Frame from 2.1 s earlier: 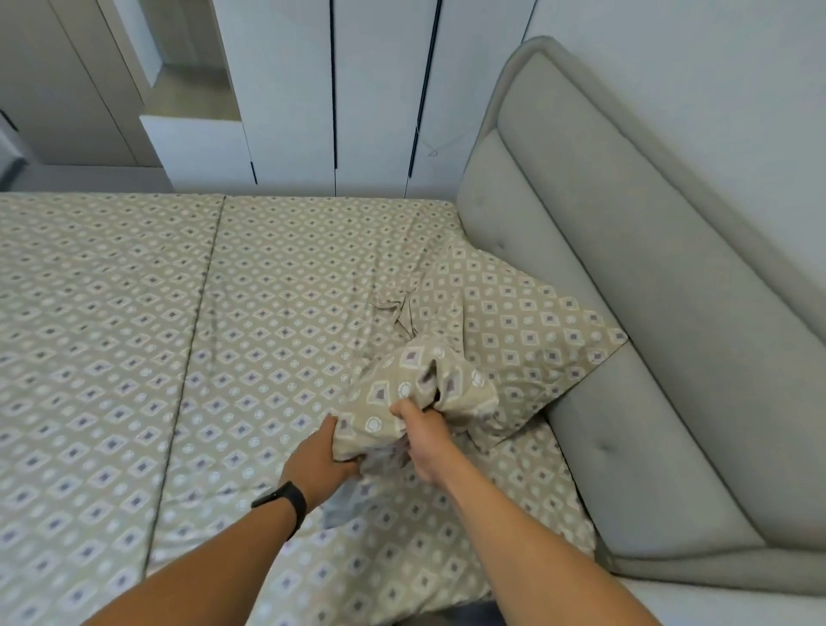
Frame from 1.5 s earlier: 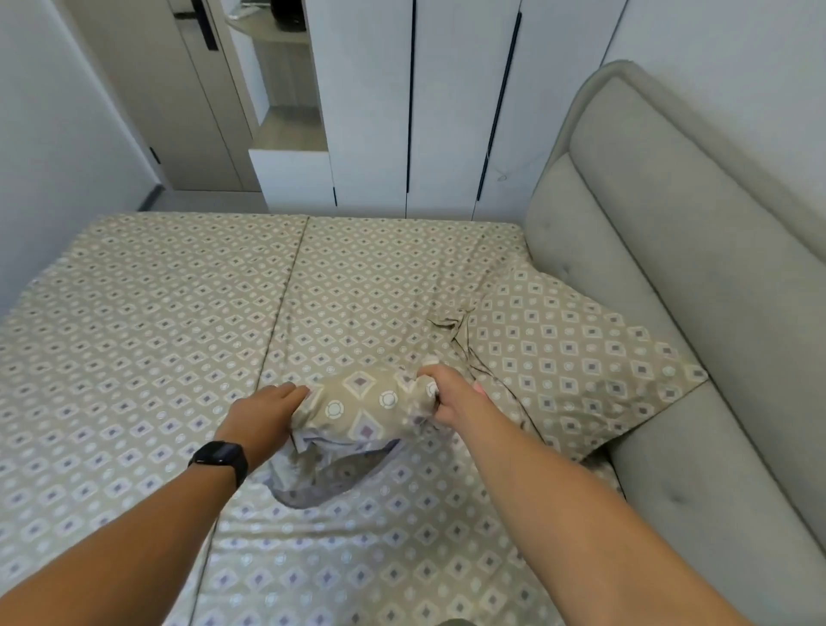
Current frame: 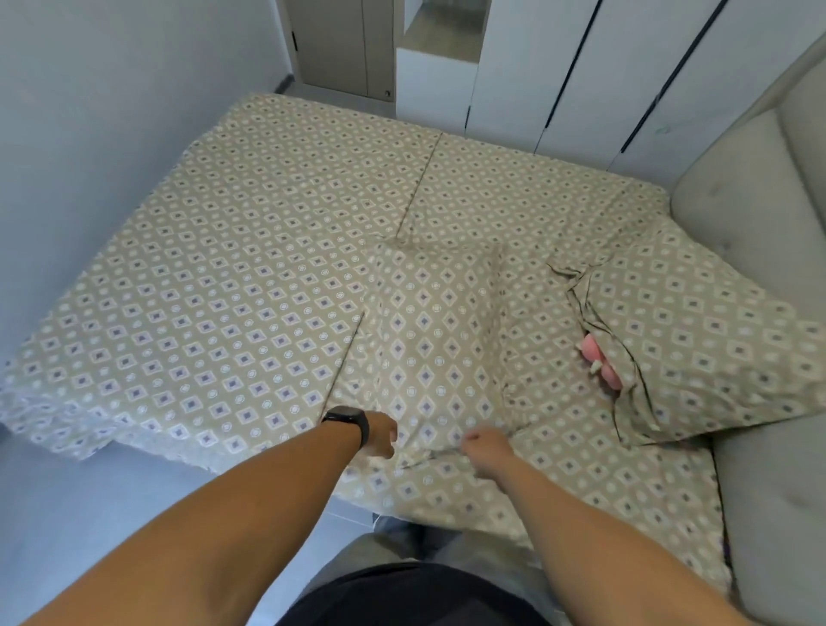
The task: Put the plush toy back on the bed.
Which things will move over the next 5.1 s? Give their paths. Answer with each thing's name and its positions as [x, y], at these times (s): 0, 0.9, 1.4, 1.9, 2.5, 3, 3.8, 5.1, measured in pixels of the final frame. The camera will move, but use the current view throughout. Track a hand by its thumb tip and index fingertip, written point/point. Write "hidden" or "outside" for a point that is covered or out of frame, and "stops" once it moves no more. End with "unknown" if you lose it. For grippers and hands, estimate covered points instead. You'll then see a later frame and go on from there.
beige patterned pillow: [436, 342] [422, 312] stops
beige patterned pillow: [697, 329] [697, 329] [697, 329] [697, 329] [697, 329] [697, 329] [696, 333] [646, 327]
left hand: [392, 447]/[392, 434] [312, 484]/[324, 476] [320, 502]/[333, 494] [356, 514]/[372, 498] [511, 511]/[513, 506] [641, 418]/[644, 421] [689, 340]/[691, 347] [668, 339]/[663, 341]
right hand: [471, 448]/[467, 452] [397, 514]/[392, 503] [378, 515]/[383, 519] [466, 541]/[461, 537] [564, 502]/[559, 503] [701, 439]/[690, 438] [802, 365]/[813, 382] [764, 331]/[754, 320]

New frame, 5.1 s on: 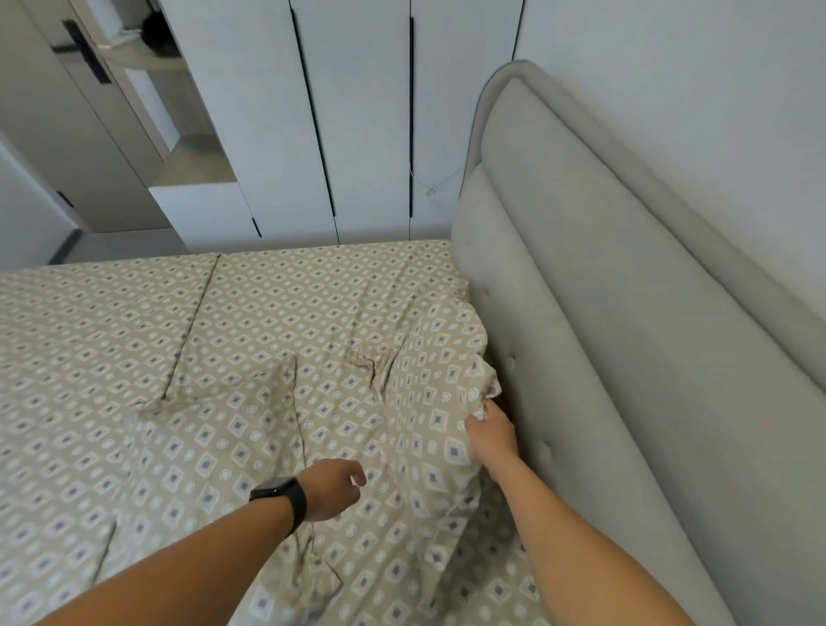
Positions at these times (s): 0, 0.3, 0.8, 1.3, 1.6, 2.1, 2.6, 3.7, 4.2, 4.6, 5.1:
beige patterned pillow: [436, 407] [380, 437] [301, 499] [341, 480] [375, 394] [466, 249] [435, 292] stops
pink plush toy: [415, 461] [415, 461] [415, 461] [415, 461] [415, 461] [415, 461] [415, 461] [328, 435] [334, 442] [334, 443] [306, 436]
brown plush toy: hidden [462, 422] [462, 422] [462, 422] [462, 422] [462, 422] [462, 422] [367, 455] [373, 453] stops
light blue plush toy: hidden [461, 360] [461, 360] [461, 360] [461, 360] [461, 360] [461, 360] [461, 360] [453, 361] [400, 403] [384, 405]
left hand: [356, 484]/[366, 478] [343, 557]/[316, 450] outside/[156, 604] outside/[203, 596] [316, 562]/[290, 464] [421, 343]/[403, 302] [364, 536]/[361, 509] [347, 443]/[321, 401] [363, 454]/[330, 406] [359, 447]/[325, 405] [205, 519]/[157, 520]
right hand: [470, 419]/[465, 404] [379, 435]/[389, 405] [187, 624]/[211, 592] [230, 599]/[271, 532] [333, 453]/[339, 424] [504, 295]/[516, 298] [459, 490]/[458, 494] [363, 416]/[378, 419] [421, 378]/[431, 378] [377, 407]/[386, 419] [287, 451]/[293, 459]

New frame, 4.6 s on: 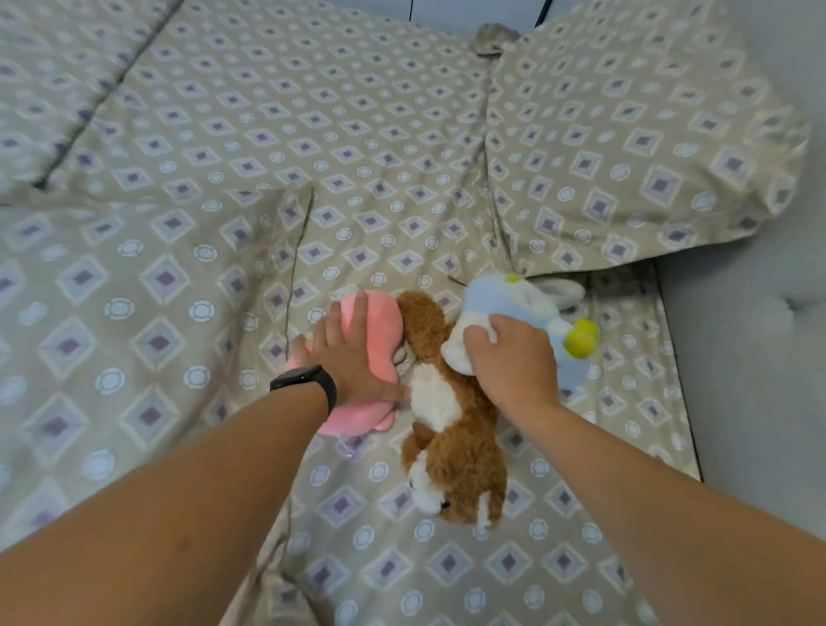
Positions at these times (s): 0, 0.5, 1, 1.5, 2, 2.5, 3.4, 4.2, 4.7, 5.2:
beige patterned pillow: [136, 355] [136, 355] [150, 453] [374, 547] outside [680, 552] [680, 552] [730, 559] [736, 550] [736, 550]
pink plush toy: [355, 361] [307, 341] [328, 351] stops
light blue plush toy: [523, 329] [476, 322] stops
left hand: [411, 390]/[359, 288] [15, 487]/outside outside unknown
right hand: [479, 326]/[493, 356] [260, 373]/[271, 396] outside unknown

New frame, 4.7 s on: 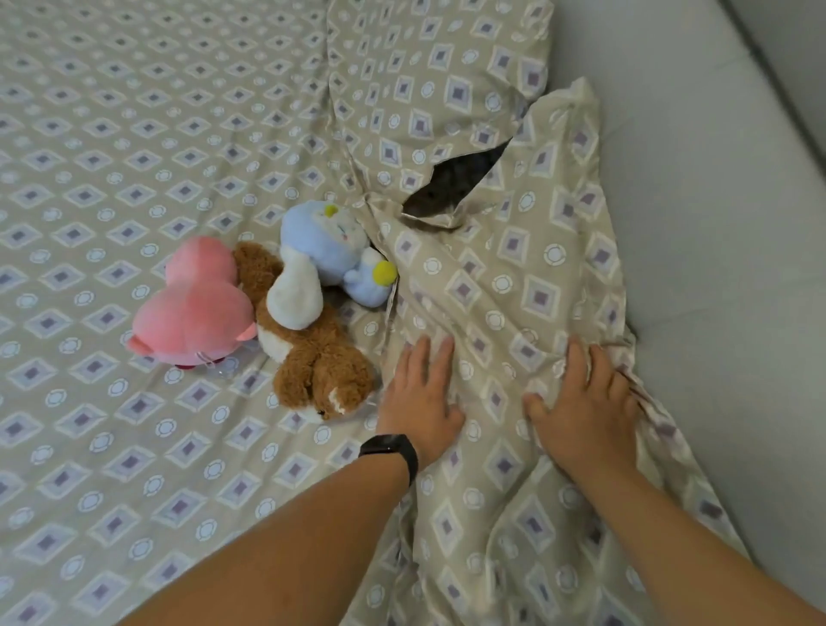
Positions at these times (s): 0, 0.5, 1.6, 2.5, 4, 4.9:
brown plush toy: [307, 346] [307, 346] [336, 381] [375, 339] [386, 354] [386, 354]
light blue plush toy: [329, 252] [329, 252] [329, 252] [329, 252] [329, 235] [352, 262]
left hand: [459, 404]/[443, 334] [407, 393]/[412, 387] [241, 349]/[285, 357] [367, 377]/[329, 322] [269, 211]/[288, 169] [139, 299]/[178, 263]
right hand: [527, 398]/[576, 345] [489, 340]/[513, 292] [340, 366]/[387, 311] [434, 328]/[450, 310] [297, 241]/[340, 152] [255, 218]/[339, 192]

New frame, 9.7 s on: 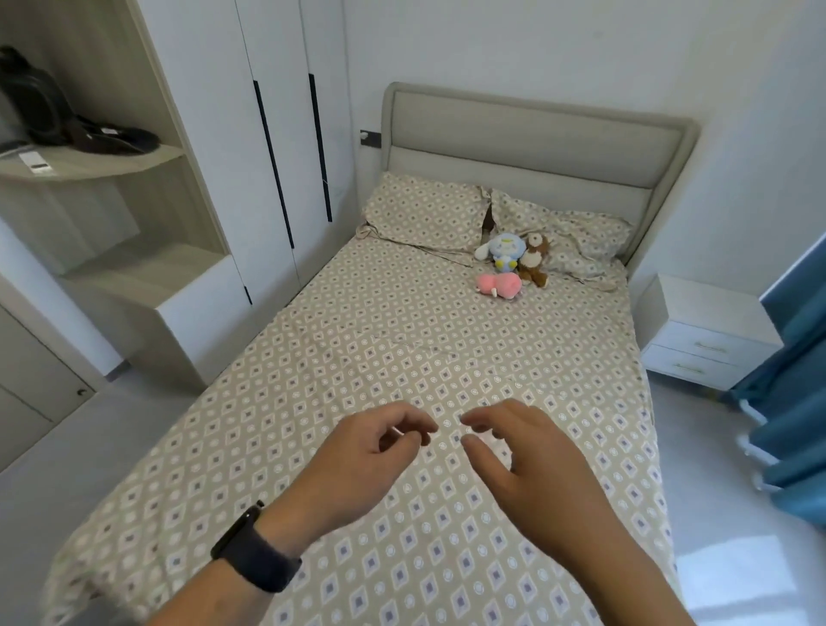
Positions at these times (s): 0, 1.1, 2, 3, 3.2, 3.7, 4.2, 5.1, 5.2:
left hand: [417, 433]/[441, 428] [31, 308]/[37, 304] outside [119, 173]/[119, 172] [169, 160]/[170, 160] [272, 172]/[271, 172] [320, 154]/[319, 156] [358, 151]/[358, 153] [368, 154]/[368, 156]
right hand: [465, 439]/[455, 420] [66, 293]/[85, 288] outside [119, 169]/[133, 172] [172, 155]/[185, 157] [265, 177]/[275, 182] [313, 152]/[321, 157] [351, 144]/[357, 148] [362, 145]/[367, 150]

